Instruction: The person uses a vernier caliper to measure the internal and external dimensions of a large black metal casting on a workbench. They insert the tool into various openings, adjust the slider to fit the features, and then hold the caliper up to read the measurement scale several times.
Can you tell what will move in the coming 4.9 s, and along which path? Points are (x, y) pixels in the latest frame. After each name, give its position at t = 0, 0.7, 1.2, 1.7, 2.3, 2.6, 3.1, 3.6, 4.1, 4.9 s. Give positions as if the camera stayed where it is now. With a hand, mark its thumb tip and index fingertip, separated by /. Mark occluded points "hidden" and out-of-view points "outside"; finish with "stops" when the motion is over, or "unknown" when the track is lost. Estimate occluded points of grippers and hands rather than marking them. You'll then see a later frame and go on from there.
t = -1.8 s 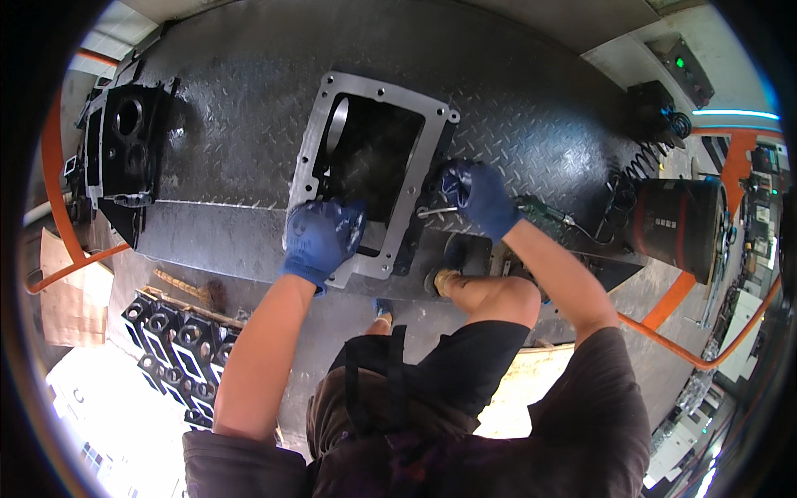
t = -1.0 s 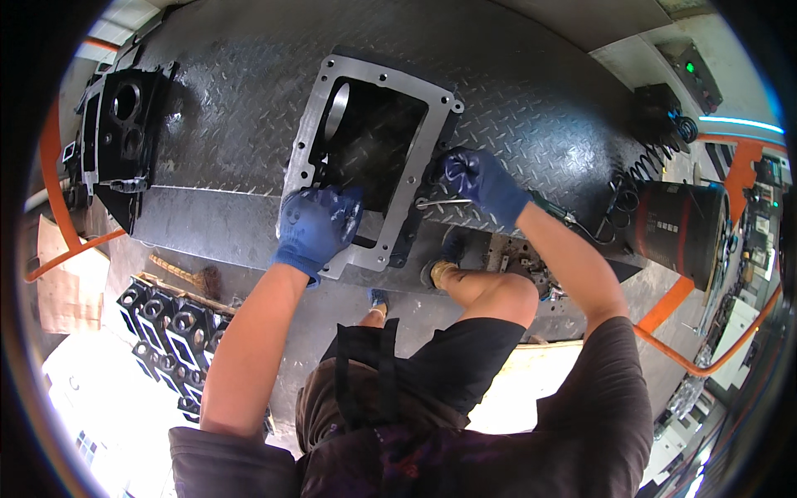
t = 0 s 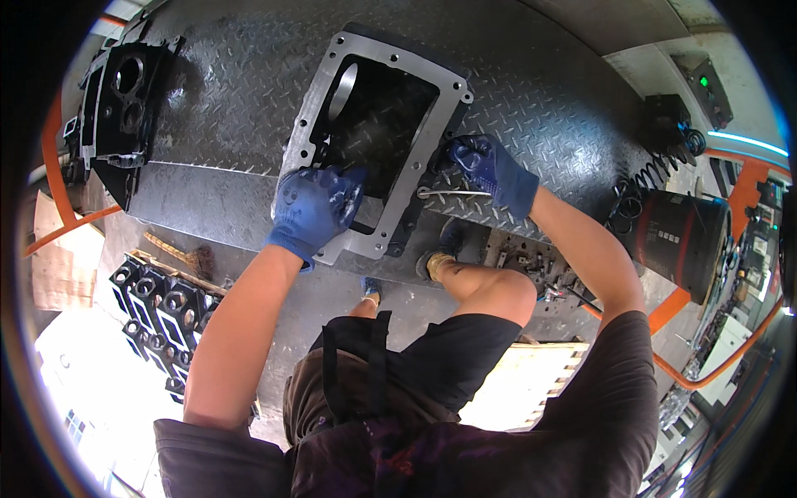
thin dark thread gauge rod: (443, 156) (452, 166) (459, 162) (465, 158) stops
small blue marker pen: hidden hidden hidden hidden hidden hidden hidden (619, 259) (446, 165) (406, 147)
left hand: (348, 190)/(359, 172) (358, 201)/(364, 191) (345, 215)/(352, 197) (419, 300)/(438, 269) (296, 492)/(327, 436) (375, 370)/(383, 299) (364, 164)/(349, 137) (356, 175)/(352, 155) (422, 183)/(410, 153) (398, 148)/(392, 127)
right hand: (449, 149)/(441, 157) (460, 187)/(444, 173) (458, 171)/(445, 165) (515, 374)/(522, 353) (300, 415)/(283, 389) (483, 334)/(467, 334) (584, 264)/(579, 265) (605, 251)/(615, 247) (458, 157)/(457, 148) (417, 153)/(417, 153)

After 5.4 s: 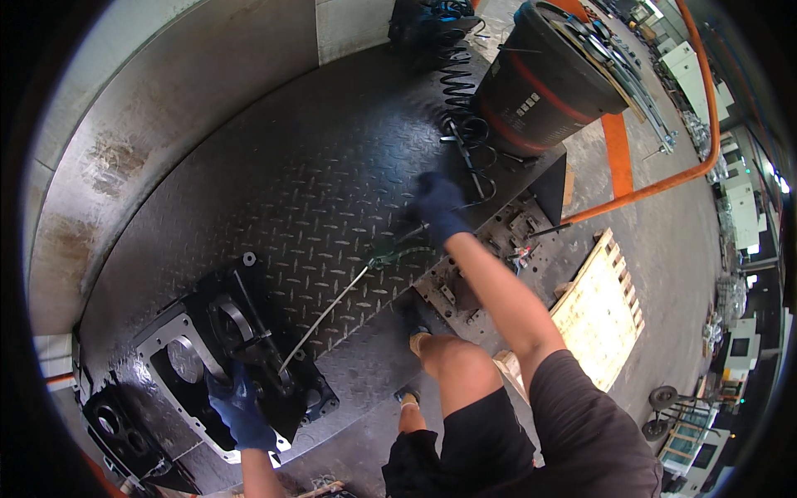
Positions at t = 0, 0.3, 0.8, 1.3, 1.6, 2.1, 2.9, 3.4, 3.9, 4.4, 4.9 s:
steel vernier depth caliper: (462, 149) (462, 149) (463, 136) (423, 153) (418, 165) (298, 298) (264, 322) (269, 323) (267, 326) (260, 330) (258, 332)
left hand: (239, 368)/(221, 354) (242, 370)/(227, 362) (254, 358)/(215, 354) (254, 357)/(212, 357) (244, 359)/(200, 359) (325, 353)/(309, 327) (286, 320)/(275, 304) (293, 307)/(287, 285) (287, 314)/(285, 289) (283, 329)/(276, 311) (257, 337)/(246, 314)
right hand: (415, 193)/(418, 183) (470, 177)/(475, 179) (490, 163)/(494, 163) (461, 169)/(454, 175) (465, 226)/(458, 227) (374, 282)/(372, 282) (327, 283)/(321, 283) (332, 287)/(321, 284) (329, 297)/(320, 289) (300, 304)/(302, 293) (310, 301)/(302, 294)

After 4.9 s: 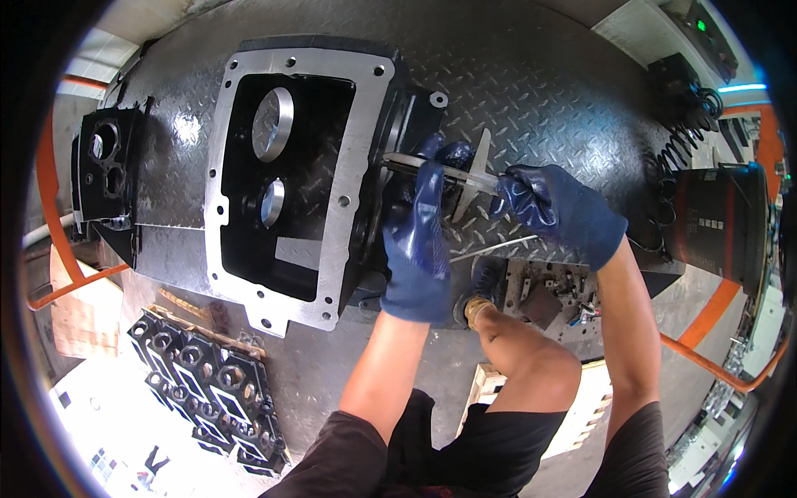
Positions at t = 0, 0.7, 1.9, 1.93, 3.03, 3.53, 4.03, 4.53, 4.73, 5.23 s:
steel vernier depth caliper: (468, 178) (470, 178) (444, 314) (451, 319) (398, 381) (384, 387) (389, 388) (395, 397) (385, 405) (368, 427)
left hand: (437, 179)/(442, 146) (428, 162)/(432, 145) (454, 310)/(447, 264) (435, 309)/(433, 266) (286, 366)/(322, 363) (286, 372)/(319, 370) (389, 399)/(359, 359) (372, 403)/(367, 390) (356, 408)/(360, 397) (331, 425)/(331, 402)
right hand: (512, 200)/(503, 186) (507, 194)/(507, 189) (505, 342)/(506, 310) (504, 344)/(504, 312) (467, 398)/(474, 381) (424, 410)/(445, 392) (441, 403)/(473, 395) (442, 407)/(467, 391) (428, 412)/(453, 399) (384, 437)/(421, 433)

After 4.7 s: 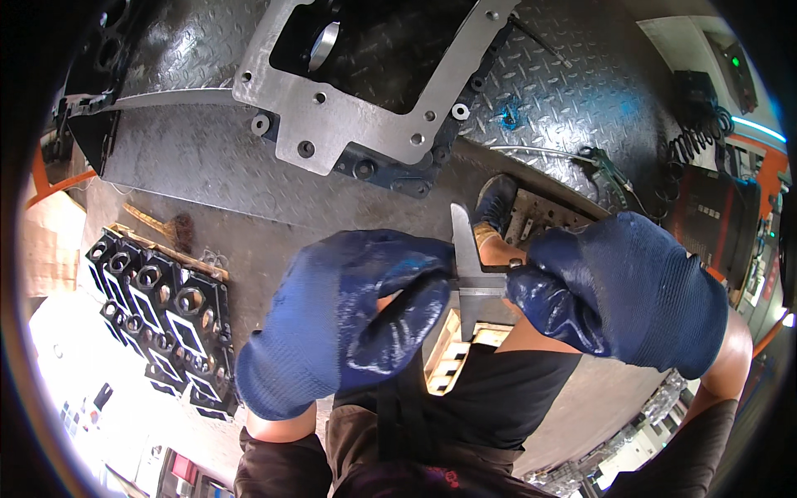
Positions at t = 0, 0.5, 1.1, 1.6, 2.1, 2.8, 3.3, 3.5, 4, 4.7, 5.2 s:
steel vernier depth caliper: (471, 284) (454, 314) (434, 309) (445, 314) (446, 313) (454, 307) (533, 172) (475, 121) (425, 136) (462, 122) (466, 132)
thin dark thread gauge rod: (543, 44) (543, 44) (543, 44) (543, 44) (543, 44) (543, 44) (543, 44) (543, 44) (501, 41) (493, 47) (484, 48)
left hand: (430, 287)/(439, 269) (372, 326)/(387, 280) (377, 328)/(387, 285) (378, 332)/(388, 292) (382, 327)/(390, 289) (384, 325)/(391, 292) (523, 224)/(488, 158) (511, 108)/(504, 77) (412, 98)/(421, 89) (462, 90)/(465, 86) (462, 103)/(473, 102)
right hand: (531, 291)/(548, 278) (487, 323)/(540, 311) (450, 316)/(499, 297) (507, 311)/(550, 296) (504, 311)/(548, 297) (511, 305)/(543, 280) (556, 231)/(524, 241) (494, 189)/(491, 173) (522, 42)/(500, 47) (500, 52)/(487, 61) (494, 59)/(494, 61)

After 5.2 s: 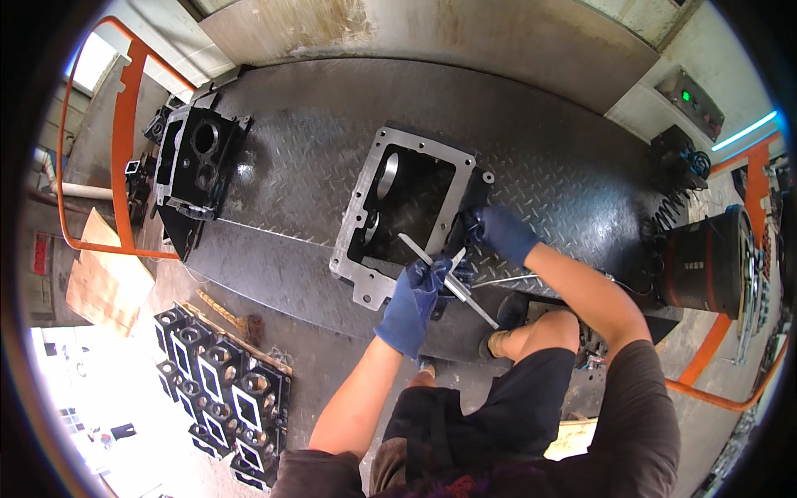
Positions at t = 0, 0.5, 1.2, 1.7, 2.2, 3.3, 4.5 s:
steel vernier depth caliper: (448, 280) (453, 270) (459, 268) (444, 281) (440, 291) (444, 279) (440, 290)
thin dark thread gauge rod: (466, 215) (476, 210) (485, 214) (471, 229) (464, 240) stops
green air blow gun with long nozzle: (598, 278) (598, 278) (598, 278) (598, 278) (598, 278) (603, 219) (589, 178)
left hand: (443, 266)/(453, 261) (449, 253)/(459, 254) (455, 249)/(463, 249) (438, 264)/(446, 260) (436, 281)/(437, 271) (442, 265)/(449, 257) (437, 283)/(442, 276)
right hand: (471, 224)/(474, 222) (479, 209)/(482, 226) (489, 223)/(489, 223) (481, 228)/(482, 222) (481, 246)/(477, 233) (600, 233)/(606, 214) (479, 229)/(478, 241)

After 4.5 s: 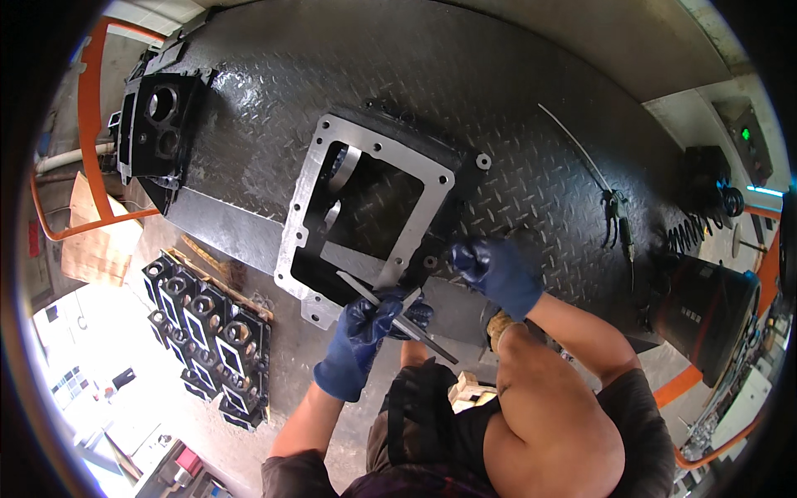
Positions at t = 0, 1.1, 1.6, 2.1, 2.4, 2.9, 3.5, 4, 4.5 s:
thin dark thread gauge rod: (442, 242) (445, 244) (442, 244) (441, 244) (443, 244) (439, 245) (439, 246) (440, 247) (449, 257)
right hand: (458, 245)/(456, 252) (459, 247)/(453, 256) (460, 252)/(454, 256) (464, 245)/(452, 253) (458, 262)/(464, 242) (454, 264)/(455, 255) (459, 257)/(464, 241) (457, 261)/(465, 248) (480, 270)/(474, 247)

